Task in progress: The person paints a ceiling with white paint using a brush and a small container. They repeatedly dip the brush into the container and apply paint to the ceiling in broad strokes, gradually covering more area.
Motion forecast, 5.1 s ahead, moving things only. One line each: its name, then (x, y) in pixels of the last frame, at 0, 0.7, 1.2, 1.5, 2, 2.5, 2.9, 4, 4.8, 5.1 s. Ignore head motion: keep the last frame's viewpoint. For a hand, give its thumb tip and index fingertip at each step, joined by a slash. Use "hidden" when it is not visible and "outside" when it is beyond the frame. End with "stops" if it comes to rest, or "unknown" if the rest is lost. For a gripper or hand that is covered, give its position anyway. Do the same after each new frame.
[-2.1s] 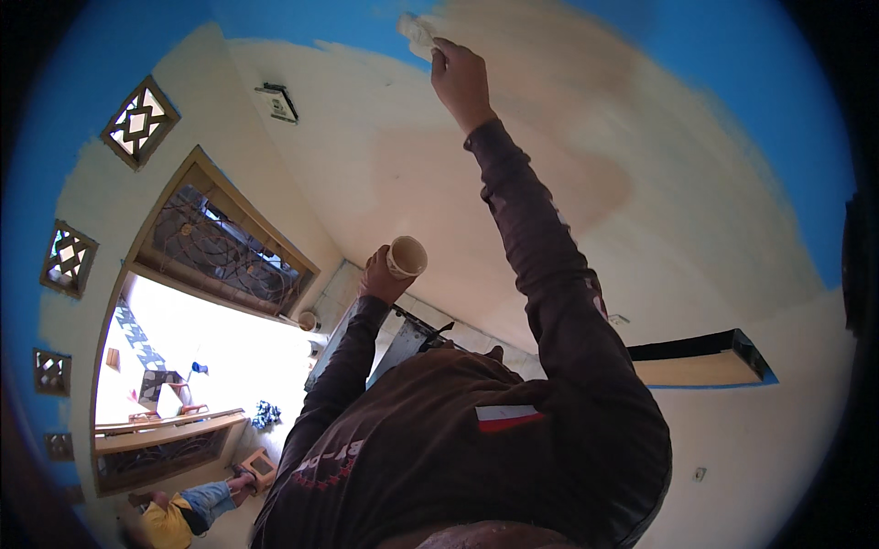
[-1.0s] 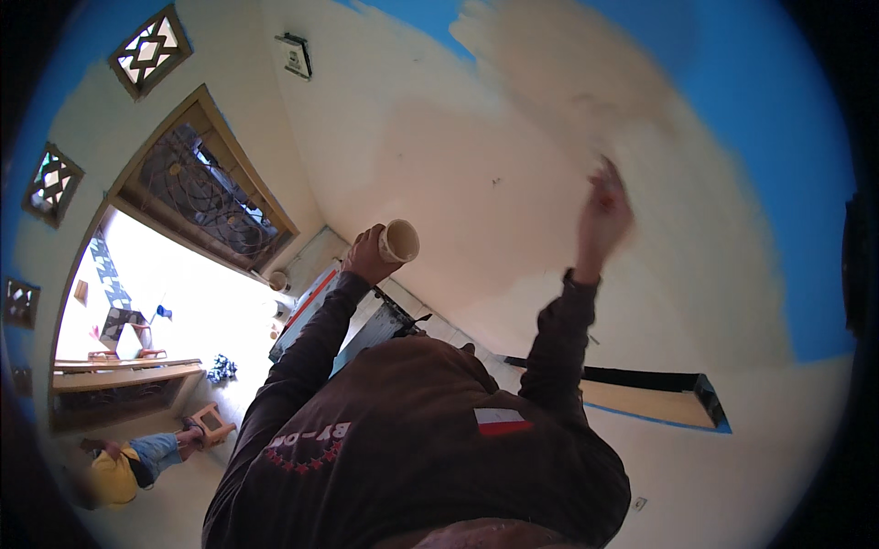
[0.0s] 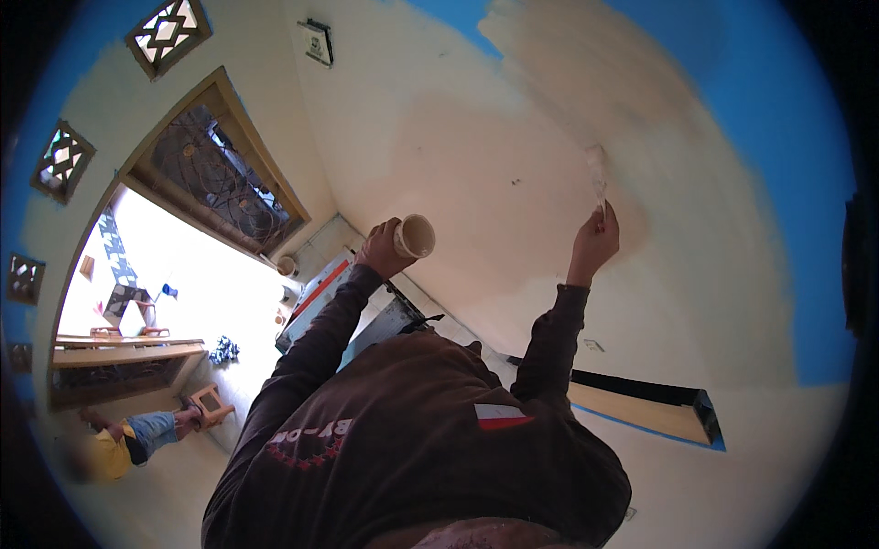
paintbrush with orange-tipped handle: (599, 184) (488, 112) (505, 85) (529, 136) (491, 74) (569, 150) (530, 148) (645, 282) (575, 164) (603, 224)
right hand: (598, 208)/(604, 200) (492, 137)/(493, 124) (505, 107)/(510, 97) (526, 171)/(535, 152) (494, 108)/(498, 82) (562, 190)/(575, 162) (527, 184)/(538, 160) (618, 301)/(640, 294) (571, 195)/(579, 182) (593, 245)/(601, 234)

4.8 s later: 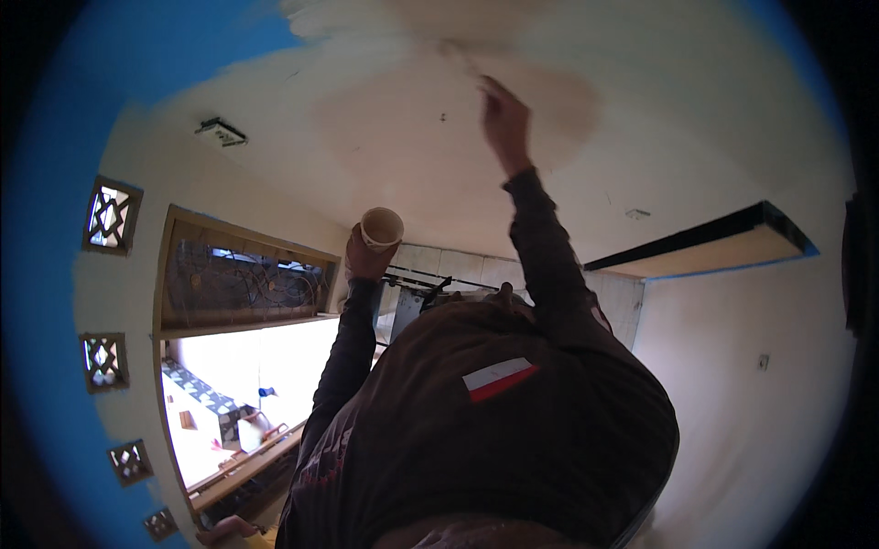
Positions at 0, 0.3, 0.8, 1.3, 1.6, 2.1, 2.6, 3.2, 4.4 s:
paintbrush with orange-tipped handle: (467, 66) (535, 97) (471, 69) (434, 73) (491, 59) (430, 177) (397, 212) (381, 216) (412, 218)
right hand: (486, 94)/(484, 77) (541, 124)/(541, 108) (492, 94)/(488, 79) (459, 94)/(455, 79) (512, 81)/(511, 69) (458, 178)/(458, 173) (402, 208)/(402, 198) (379, 218)/(378, 208) (438, 216)/(440, 224)

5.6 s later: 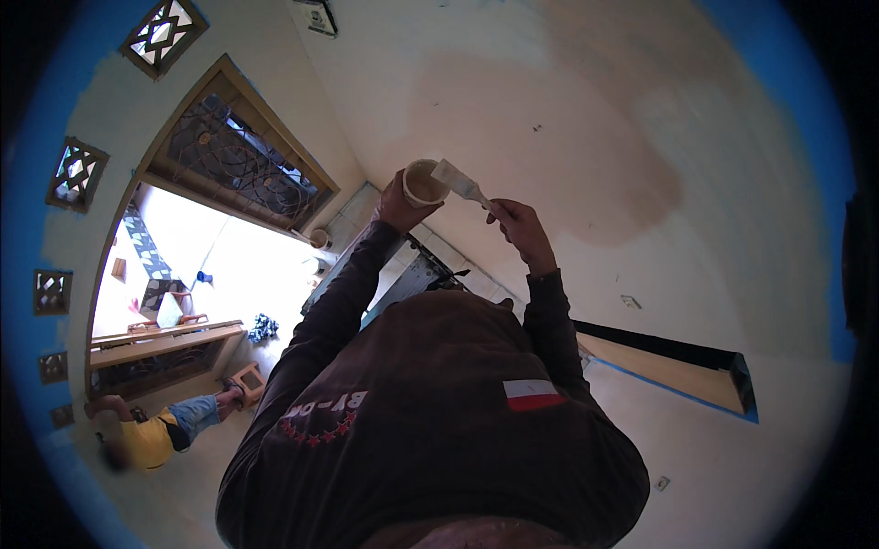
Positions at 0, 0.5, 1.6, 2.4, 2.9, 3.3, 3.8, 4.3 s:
paintbrush with orange-tipped handle: (467, 188) (474, 159) (579, 64) (477, 2) (578, 53) (635, 104) outside (605, 71)
right hand: (493, 207)/(484, 212) (501, 179)/(492, 186) (589, 90)/(592, 86) (493, 37)/(489, 8) (588, 102)/(587, 68) (628, 158)/(632, 116) (482, 27)/(484, 5) (613, 121)/(614, 86)

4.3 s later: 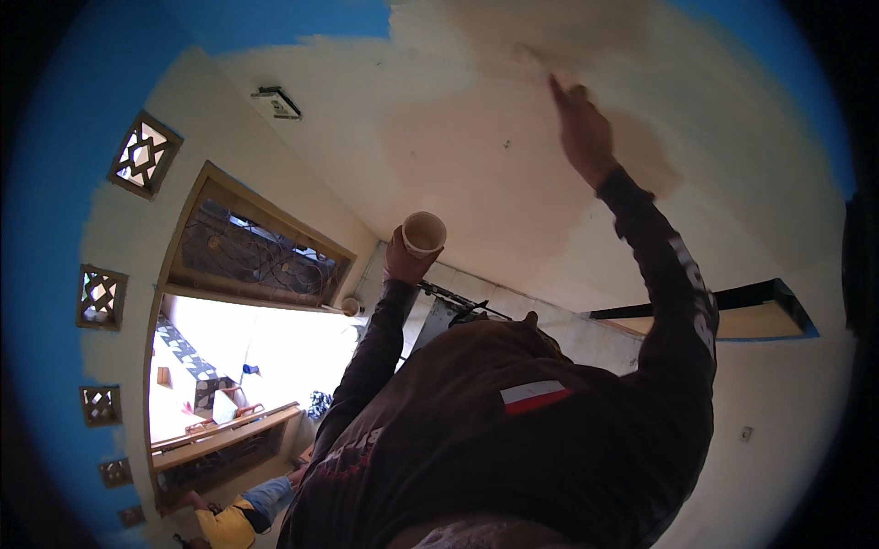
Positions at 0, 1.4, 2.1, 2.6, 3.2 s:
paintbrush with orange-tipped handle: (541, 66) (591, 120) (622, 148) (490, 83) (581, 114)
right hand: (568, 110)/(554, 77) (601, 148)/(606, 138) (588, 168)/(612, 154) (461, 118)/(482, 98) (598, 145)/(595, 129)

